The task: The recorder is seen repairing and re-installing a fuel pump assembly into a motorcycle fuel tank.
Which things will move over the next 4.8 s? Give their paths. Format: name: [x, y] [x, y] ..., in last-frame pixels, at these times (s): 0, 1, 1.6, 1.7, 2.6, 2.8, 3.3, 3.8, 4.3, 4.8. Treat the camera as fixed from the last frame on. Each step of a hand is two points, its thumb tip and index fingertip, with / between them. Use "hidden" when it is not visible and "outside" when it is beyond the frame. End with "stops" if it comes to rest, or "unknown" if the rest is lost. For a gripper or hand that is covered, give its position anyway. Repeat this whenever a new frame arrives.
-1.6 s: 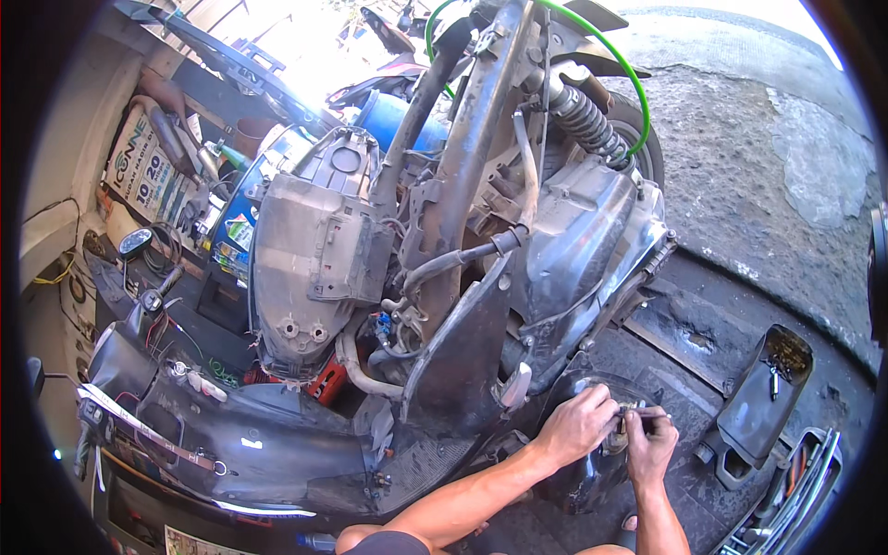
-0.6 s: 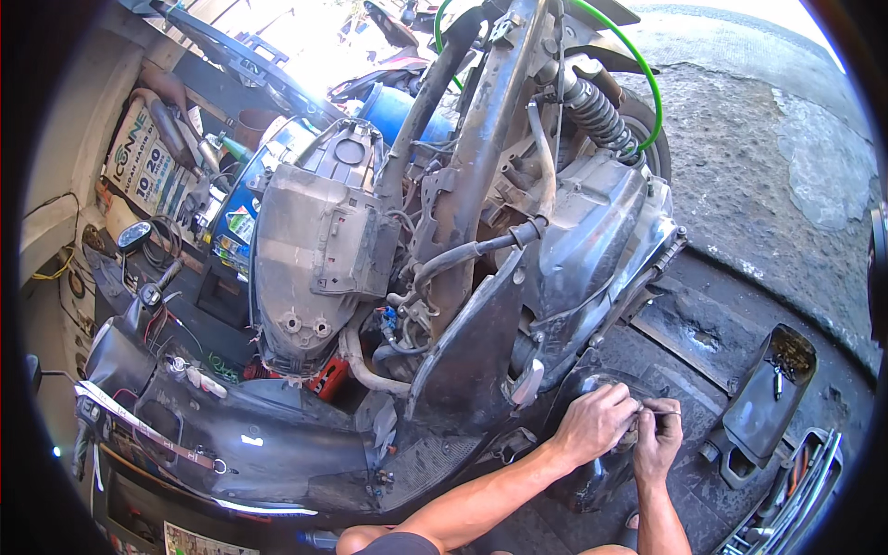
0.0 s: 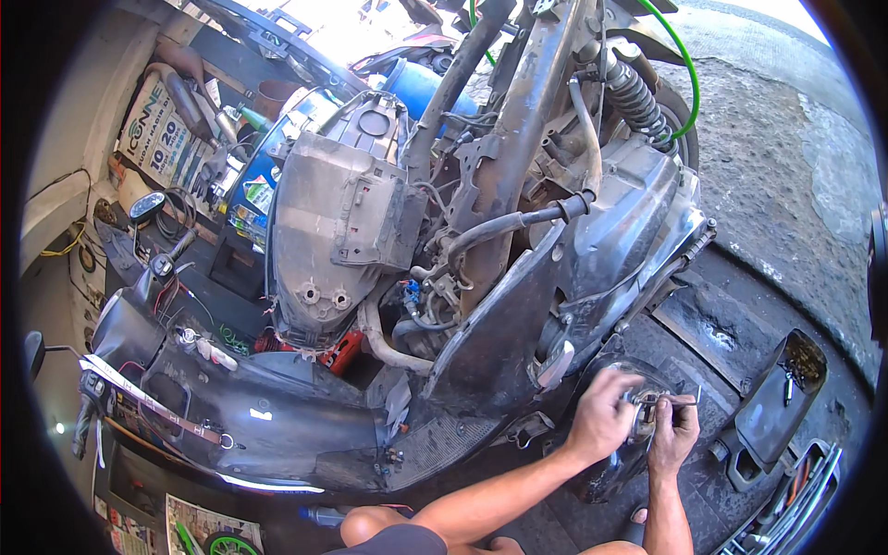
metal L-shaped hex key: [676, 400] [650, 431] [674, 436] [672, 435] [675, 431] [672, 433] [665, 422] [700, 434] stops
left hand: [628, 402]/[642, 385] [606, 443]/[626, 391] [598, 430]/[622, 395] [595, 426]/[618, 394] [667, 382]/[677, 377] [656, 393]/[666, 385] [663, 421]/[671, 409] [680, 435]/[680, 429] [677, 430]/[668, 428] [680, 428]/[671, 426]
right hand: [663, 403]/[663, 404] [645, 437]/[644, 425] [679, 436]/[676, 430] [677, 433]/[674, 428] [662, 428]/[662, 425] [659, 427]/[662, 427] [663, 428]/[664, 425] [689, 449]/[701, 430] [710, 429]/[703, 434] [710, 416]/[698, 431]

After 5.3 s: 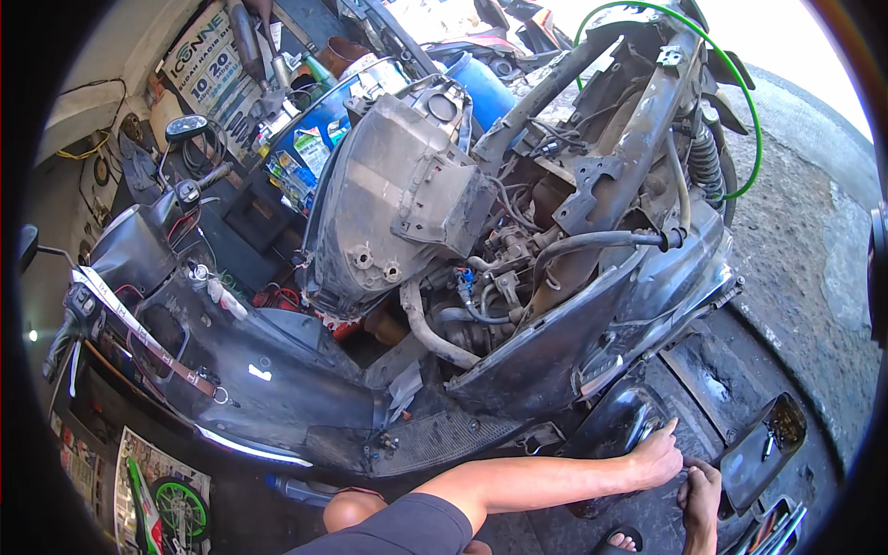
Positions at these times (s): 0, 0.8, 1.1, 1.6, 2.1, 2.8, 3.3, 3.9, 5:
metal L-shaped hex key: [687, 468] [688, 462] [688, 463] [688, 466] [691, 468] [689, 471] [669, 459] [666, 434] [671, 435]
left hand: [668, 466]/[660, 462] [668, 467]/[660, 463] [670, 467]/[661, 462] [667, 468]/[658, 463] [668, 466]/[660, 463] [671, 471]/[663, 465] [633, 459]/[642, 440] [631, 439]/[641, 409] [649, 433]/[656, 422]
right hand: [692, 469]/[690, 461] [693, 472]/[694, 463] [697, 470]/[697, 460] [694, 472]/[700, 465] [694, 475]/[703, 457] [698, 471]/[698, 480] [691, 464]/[694, 464] [687, 444]/[688, 442] [691, 430]/[681, 437]

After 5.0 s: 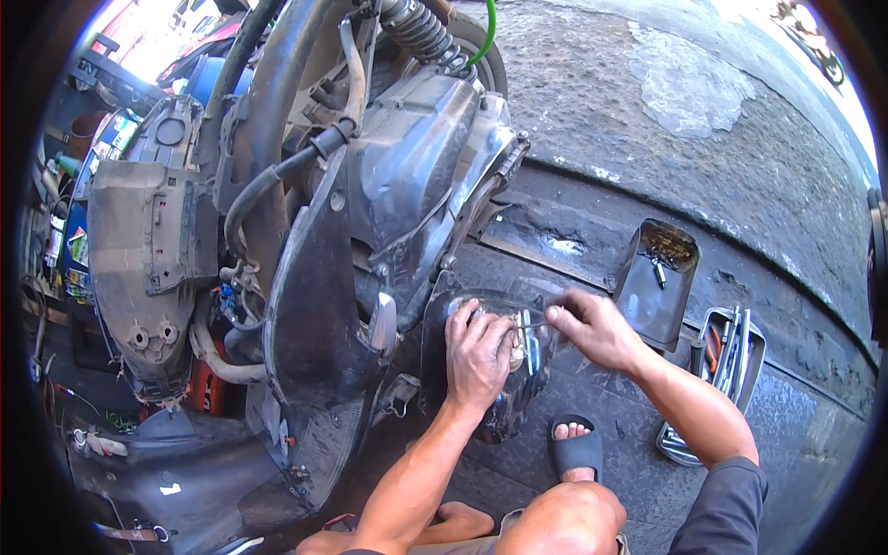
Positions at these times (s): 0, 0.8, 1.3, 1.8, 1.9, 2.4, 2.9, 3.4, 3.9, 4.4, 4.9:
metal L-shaped hex key: [533, 325] [537, 320] [538, 323] [540, 360] [538, 362] [534, 364] [548, 363] [551, 360] [550, 368] stops
left hand: [510, 333]/[509, 319] [519, 328]/[514, 318] [518, 331]/[513, 320] [507, 379]/[502, 341] [507, 379]/[503, 349] [509, 371]/[507, 356] [517, 373]/[519, 360] stops
right hand: [552, 310]/[547, 320] [553, 318]/[558, 304] [550, 306]/[558, 317] [570, 350]/[555, 351] [566, 355]/[552, 356] [562, 355]/[550, 356] [573, 340]/[545, 365] [537, 368]/[532, 358] [566, 370]/[567, 345] [570, 372]/[564, 348] [564, 384]/[563, 354]

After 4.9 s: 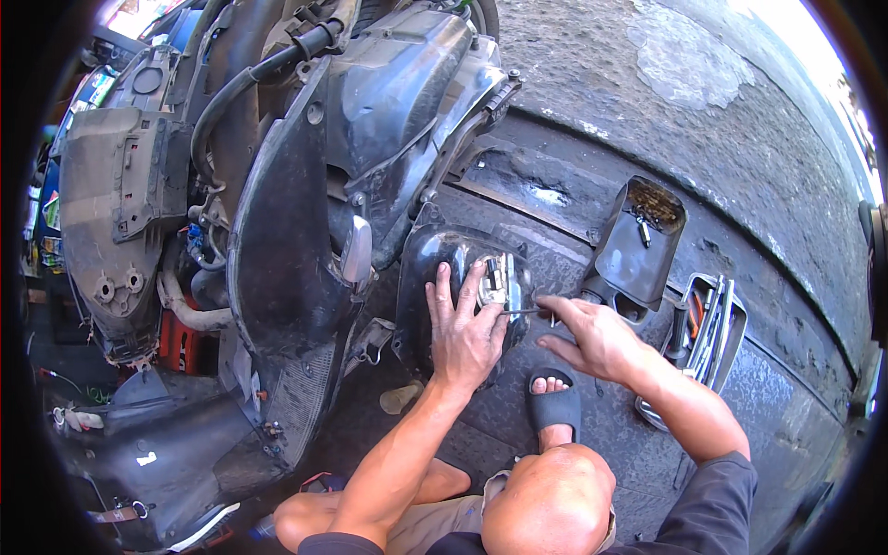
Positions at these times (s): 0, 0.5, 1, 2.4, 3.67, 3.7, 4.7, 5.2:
metal L-shaped hex key: [524, 312] [525, 314] [535, 270] [552, 253] [543, 256] [542, 256] [536, 251] [517, 304]
left hand: [502, 319]/[501, 309] [500, 320]/[496, 311] [494, 322]/[483, 299] [525, 256]/[520, 260] [513, 343]/[506, 322] [513, 343]/[506, 322] [488, 335]/[473, 301] [488, 338]/[473, 305]
right hand: [544, 333]/[543, 301] [539, 330]/[547, 311] [551, 270]/[542, 264] [548, 258]/[543, 253] [562, 271]/[564, 252] [561, 268]/[564, 251] [548, 245]/[540, 252] [524, 314]/[523, 304]

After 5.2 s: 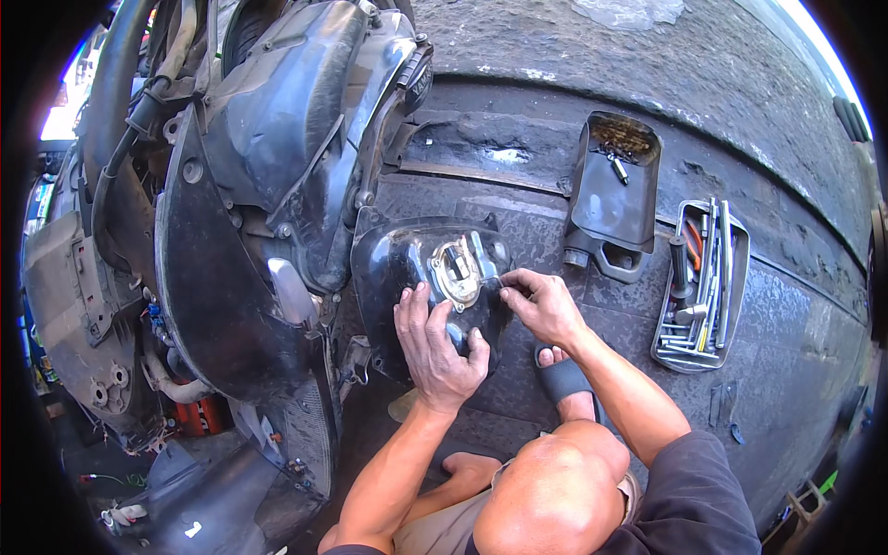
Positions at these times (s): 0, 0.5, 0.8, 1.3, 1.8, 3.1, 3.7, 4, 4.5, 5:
metal L-shaped hex key: [497, 282] [496, 281] [492, 283] [489, 283] [483, 294] [486, 250] [472, 242] stops
right hand: [506, 291]/[505, 280] [504, 291]/[504, 281] [496, 285]/[490, 287] [495, 281]/[490, 284] [485, 294]/[478, 299] [490, 259]/[484, 261] [477, 241]/[473, 247] [477, 236]/[472, 245] [476, 231]/[473, 243] [485, 231]/[480, 242]

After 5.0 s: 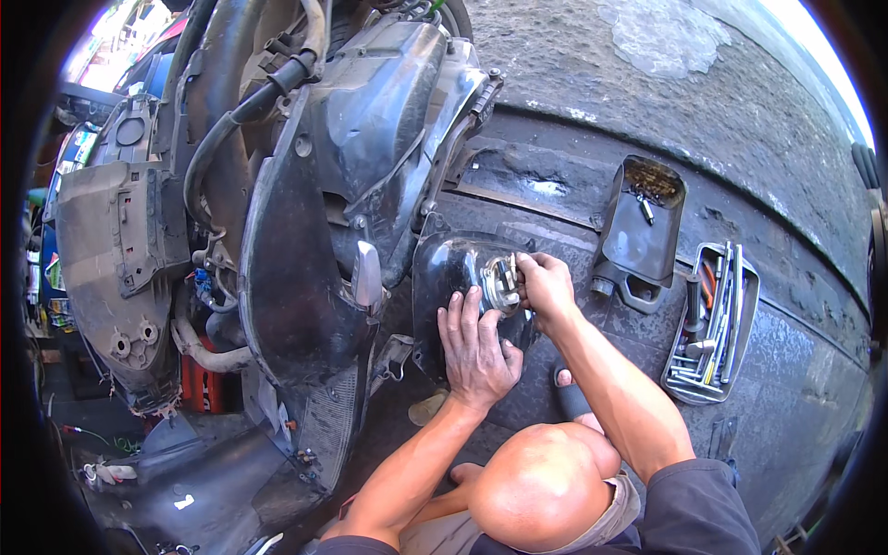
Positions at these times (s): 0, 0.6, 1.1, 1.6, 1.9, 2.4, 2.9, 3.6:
metal L-shaped hex key: [516, 259] [505, 261] [501, 266] [493, 322] [491, 331] [483, 328] hidden hidden
left hand: [502, 342]/[492, 310] [505, 340]/[491, 305] [508, 337]/[492, 304] [506, 336]/[479, 305] [513, 333]/[462, 298] [517, 333]/[459, 296] [498, 334]/[465, 298] [479, 379]/[472, 362]
right hand: [524, 254]/[519, 263] [506, 261]/[513, 269] [503, 265]/[516, 274] [501, 306]/[496, 288] [472, 310]/[462, 287] [465, 299]/[462, 285] [630, 303]/[639, 294] [718, 326]/[723, 321]

